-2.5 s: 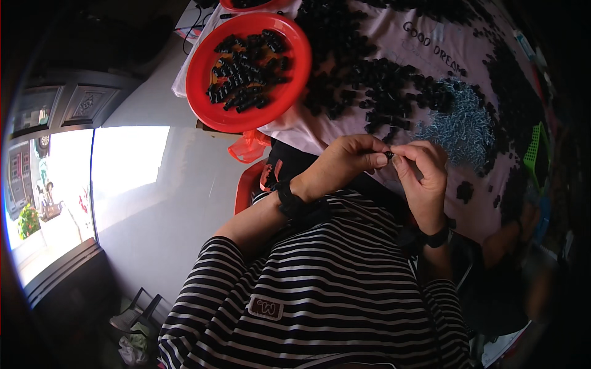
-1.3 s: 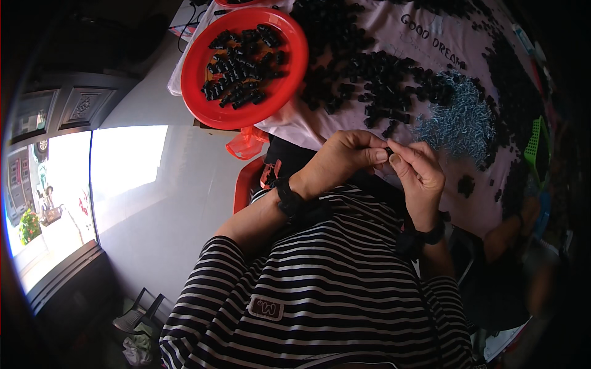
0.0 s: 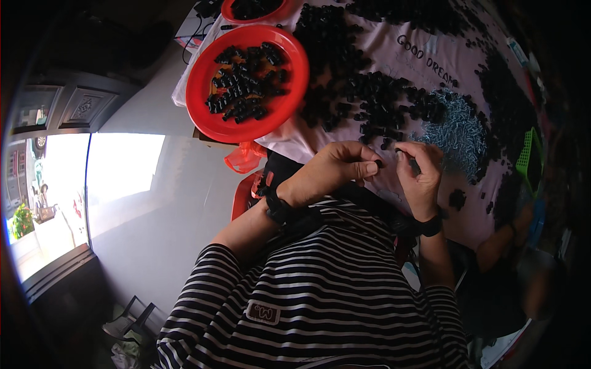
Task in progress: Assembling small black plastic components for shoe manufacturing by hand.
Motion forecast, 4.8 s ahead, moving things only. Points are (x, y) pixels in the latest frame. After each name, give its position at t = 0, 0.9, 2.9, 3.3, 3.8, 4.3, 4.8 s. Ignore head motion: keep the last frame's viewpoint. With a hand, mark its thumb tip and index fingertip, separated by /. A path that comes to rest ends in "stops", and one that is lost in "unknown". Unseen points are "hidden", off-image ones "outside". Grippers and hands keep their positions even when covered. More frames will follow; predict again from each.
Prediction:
small black plastic piece: (379, 164) (391, 159) (386, 165) (383, 172) hidden hidden hidden
left hand: (376, 168)/(380, 166) (385, 167)/(387, 162) (381, 161)/(381, 171) (380, 167)/(379, 178) (370, 161)/(376, 163) (370, 143)/(355, 133) (366, 159)/(366, 155)
right hand: (399, 156)/(398, 145) (393, 160)/(395, 149) (379, 173)/(392, 153) (374, 183)/(385, 165) (403, 145)/(405, 145) (411, 145)/(414, 144) (422, 144)/(424, 139)

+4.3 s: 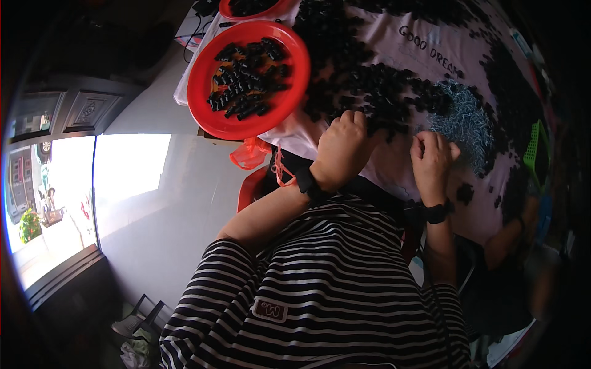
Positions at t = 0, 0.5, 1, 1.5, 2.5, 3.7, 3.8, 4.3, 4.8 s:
small metal pin: hidden hidden (410, 150) (406, 152) (397, 154) hidden hidden hidden hidden
left hand: (376, 137)/(360, 126) (372, 153)/(372, 149) (384, 153)/(394, 156) (383, 153)/(391, 153) (386, 156)/(390, 153) (385, 162)/(386, 157) stops
right hand: (417, 138)/(421, 137) (429, 137)/(431, 132) (416, 150)/(417, 143) (410, 155)/(412, 148) (400, 160)/(398, 151) (395, 163)/(395, 154) (392, 167)/(390, 156) (394, 163)/(395, 160) (394, 163)/(396, 157)

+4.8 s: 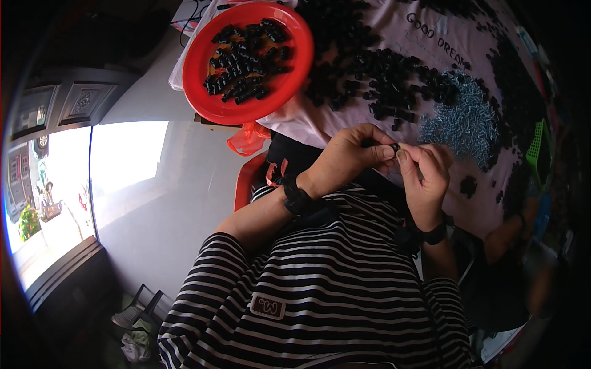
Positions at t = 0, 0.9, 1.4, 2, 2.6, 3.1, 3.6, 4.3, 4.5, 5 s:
small black plastic piece: (394, 148) (393, 147) (390, 149) (402, 132) (402, 137) (401, 136) (401, 137) (398, 139) (396, 142) (397, 150)
left hand: (391, 151)/(392, 147) (389, 149)/(389, 145) (388, 153)/(386, 147) (395, 133)/(401, 132) (397, 141)/(397, 136) (396, 140)/(396, 137) (393, 137)/(395, 138) (394, 136)/(396, 145) (393, 138)/(393, 148) (396, 138)/(389, 155)
right hand: (400, 153)/(402, 146) (403, 154)/(398, 144) (395, 130)/(403, 129) (421, 141)/(422, 129) (412, 136)/(415, 124) (407, 138)/(409, 126) (398, 150)/(406, 123) (389, 148)/(402, 126) (389, 149)/(400, 126) (384, 154)/(397, 136)

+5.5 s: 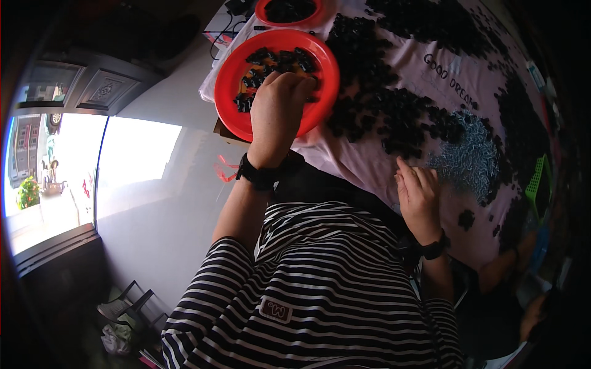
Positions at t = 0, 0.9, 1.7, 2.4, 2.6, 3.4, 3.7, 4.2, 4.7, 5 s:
left hand: (316, 88)/(309, 88) (352, 146)/(335, 115) (358, 146)/(340, 115) (354, 149)/(331, 123) (353, 149)/(329, 123) (356, 148)/(333, 122) (361, 144)/(338, 116) (366, 139)/(340, 109) (366, 120)/(345, 89) (360, 108)/(351, 78)
right hand: (398, 177)/(399, 158) (374, 137)/(371, 116) (381, 107)/(375, 94) (393, 111)/(387, 99) (393, 113)/(388, 102) (381, 128)/(379, 103) (376, 124)/(372, 102) (382, 114)/(377, 99) (385, 106)/(374, 96) (383, 99)/(372, 91)

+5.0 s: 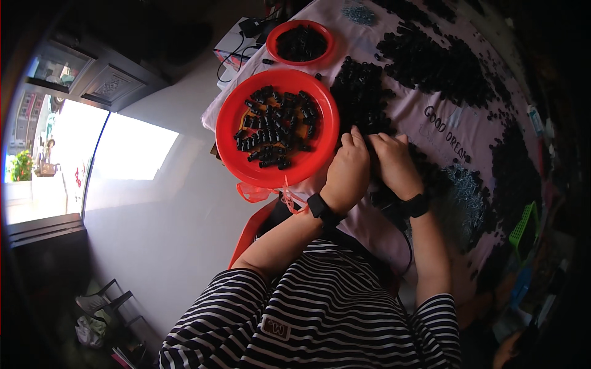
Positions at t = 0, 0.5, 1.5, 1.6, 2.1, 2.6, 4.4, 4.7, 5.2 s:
pile of black plastic pieces: (404, 181) (404, 181) (404, 181) (404, 181) (404, 180) (402, 182) (419, 187) (412, 189) (394, 188)
left hand: (355, 157)/(351, 126) (360, 139)/(356, 110) (352, 188)/(354, 179) (351, 188)/(352, 179) (364, 188)/(370, 172) (370, 182)/(375, 165) (391, 199)/(407, 185) (380, 201)/(395, 189) (353, 205)/(365, 180)
right hand: (379, 150)/(370, 142) (387, 121)/(380, 104) (373, 137)/(373, 128) (385, 133)/(385, 119) (406, 185)/(396, 166) (414, 155)/(406, 137) (405, 230)/(408, 216) (397, 221)/(405, 201) (385, 215)/(389, 195)

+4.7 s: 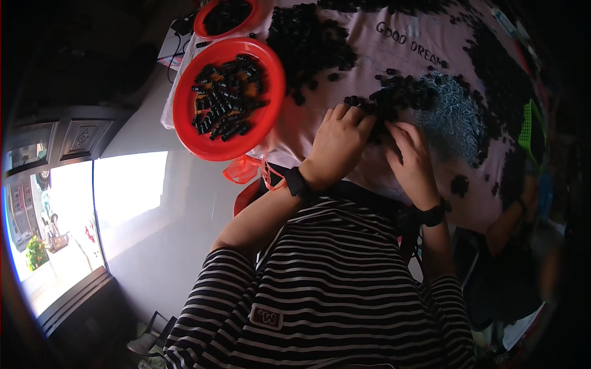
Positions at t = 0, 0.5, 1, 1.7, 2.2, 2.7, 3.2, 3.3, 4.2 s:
pile of black plastic pieces: (388, 104) (370, 111) (356, 117) (365, 120) (379, 115) (376, 114) stops
left hand: (363, 133)/(373, 115) (335, 147)/(336, 116) (346, 154)/(325, 112) (346, 143)/(322, 99) (346, 138)/(346, 101) (342, 134)/(342, 100) (328, 148)/(329, 121) (330, 148)/(332, 123) (341, 144)/(343, 136)
right hand: (389, 149)/(390, 124) (375, 147)/(369, 124) (362, 122)/(350, 103) (395, 124)/(378, 110) (409, 160)/(396, 145) (361, 157)/(360, 145) (377, 131)/(378, 119) (401, 133)/(402, 125) (410, 156)/(412, 149)

